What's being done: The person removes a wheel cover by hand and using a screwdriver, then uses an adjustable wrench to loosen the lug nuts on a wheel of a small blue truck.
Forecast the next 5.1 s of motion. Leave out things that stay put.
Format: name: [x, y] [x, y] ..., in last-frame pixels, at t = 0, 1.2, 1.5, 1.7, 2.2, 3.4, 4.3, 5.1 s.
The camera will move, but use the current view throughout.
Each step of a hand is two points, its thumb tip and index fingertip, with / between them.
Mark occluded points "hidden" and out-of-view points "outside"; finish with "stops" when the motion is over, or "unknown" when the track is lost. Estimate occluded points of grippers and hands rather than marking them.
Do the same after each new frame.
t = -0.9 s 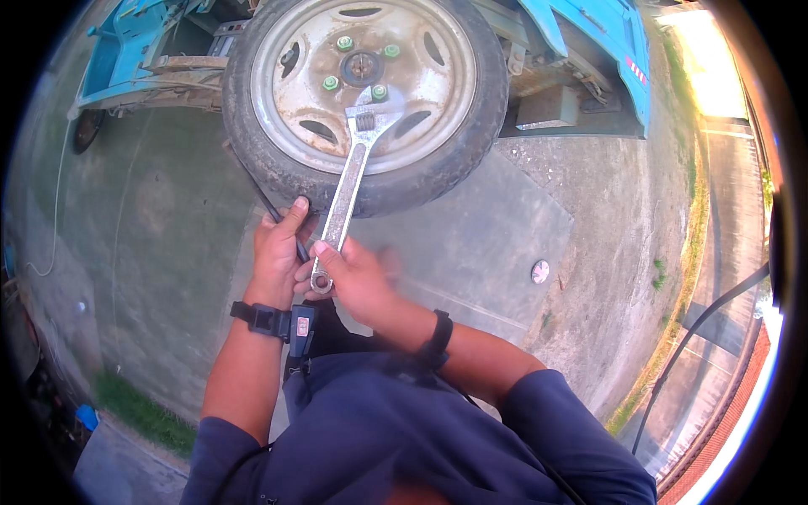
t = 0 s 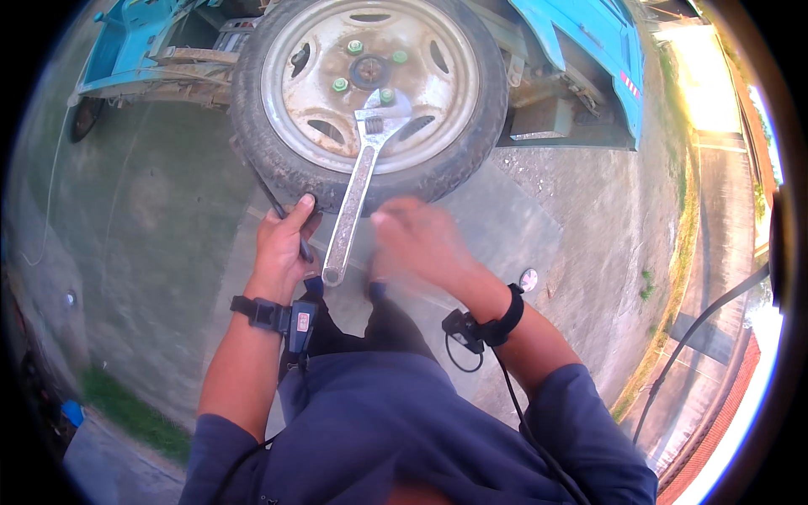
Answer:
silver adjustable wrench: [359, 183] [364, 187] [368, 192] [369, 193] [371, 194] [399, 188] stops
hammer with thin metal handle: [270, 197] [205, 326] [268, 321] [147, 325] [153, 333] [224, 327] [250, 327] [352, 341]
left hand: [308, 195]/[305, 195] [245, 371]/[248, 365] [269, 380]/[267, 374] [210, 354]/[210, 353] [225, 361]/[225, 359] [247, 385]/[244, 383] [266, 389]/[264, 386] [326, 393]/[324, 391]
right hand: [376, 219]/[382, 207] [340, 124]/[320, 94] [341, 122]/[319, 95] unknown

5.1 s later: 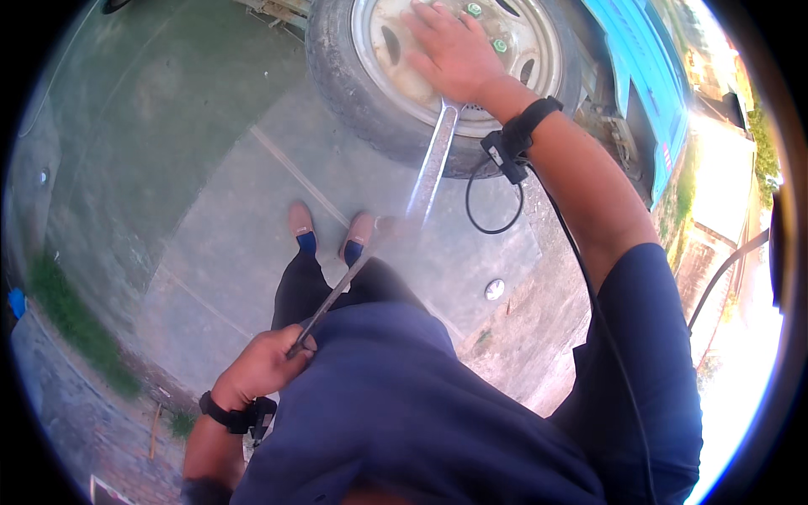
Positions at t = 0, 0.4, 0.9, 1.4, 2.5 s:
silver adjustable wrench: [438, 149] [432, 144] [429, 140] [416, 139] [478, 119]
hammer with thin metal handle: [338, 290] [194, 209] [295, 91] [308, 83] [294, 70]
left hand: [293, 340]/[291, 338] [231, 257]/[223, 258] [338, 93]/[326, 115] [351, 81]/[339, 101] [331, 62]/[322, 86]
right hand: [414, 51]/[412, 13] [414, 52]/[413, 15] [433, 186]/[439, 174] [390, 187]/[364, 200] [488, 205]/[470, 217]

